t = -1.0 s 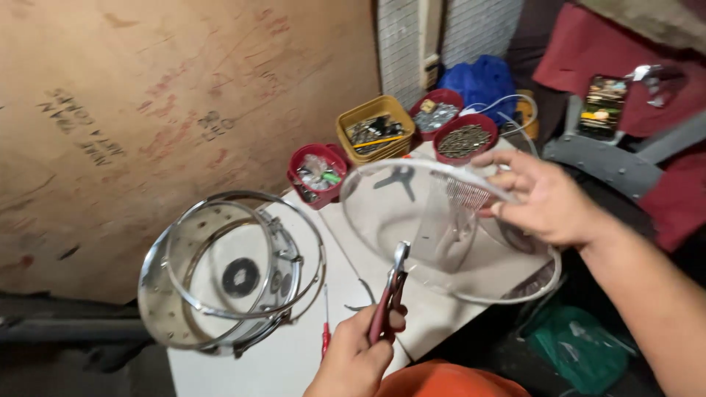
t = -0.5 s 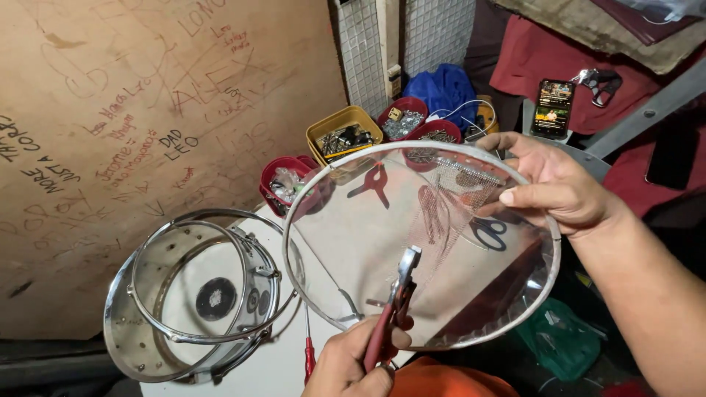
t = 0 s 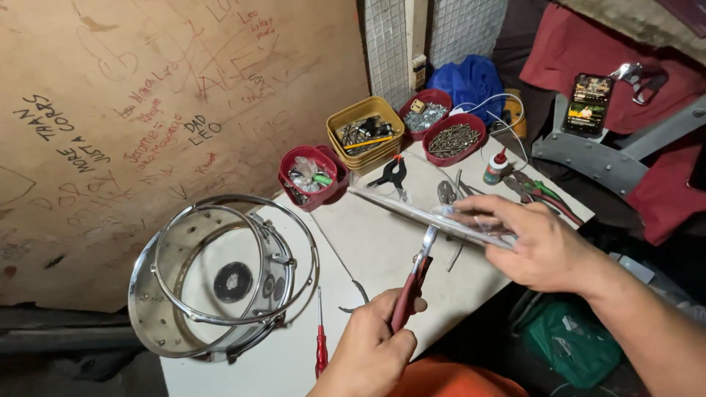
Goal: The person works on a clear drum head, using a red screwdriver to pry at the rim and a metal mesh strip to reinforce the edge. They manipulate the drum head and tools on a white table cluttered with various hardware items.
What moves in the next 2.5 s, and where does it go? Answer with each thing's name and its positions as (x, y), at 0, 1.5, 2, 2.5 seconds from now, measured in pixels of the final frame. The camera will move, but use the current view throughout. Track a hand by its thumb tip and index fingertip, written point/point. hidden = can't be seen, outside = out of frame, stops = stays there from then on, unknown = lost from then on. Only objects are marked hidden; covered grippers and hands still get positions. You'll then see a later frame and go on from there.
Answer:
clear drum head with metal rim: (432, 217) (399, 249) (394, 252) (395, 255)
red-handled pliers: (414, 279) (395, 303) (392, 308) (390, 307)
left hand: (402, 336)/(424, 306) (387, 351)/(397, 340) (384, 352)/(388, 348) (382, 351)/(394, 339)
right hand: (494, 247)/(456, 209) (447, 278)/(415, 242) (441, 284)/(411, 244) (446, 285)/(412, 249)

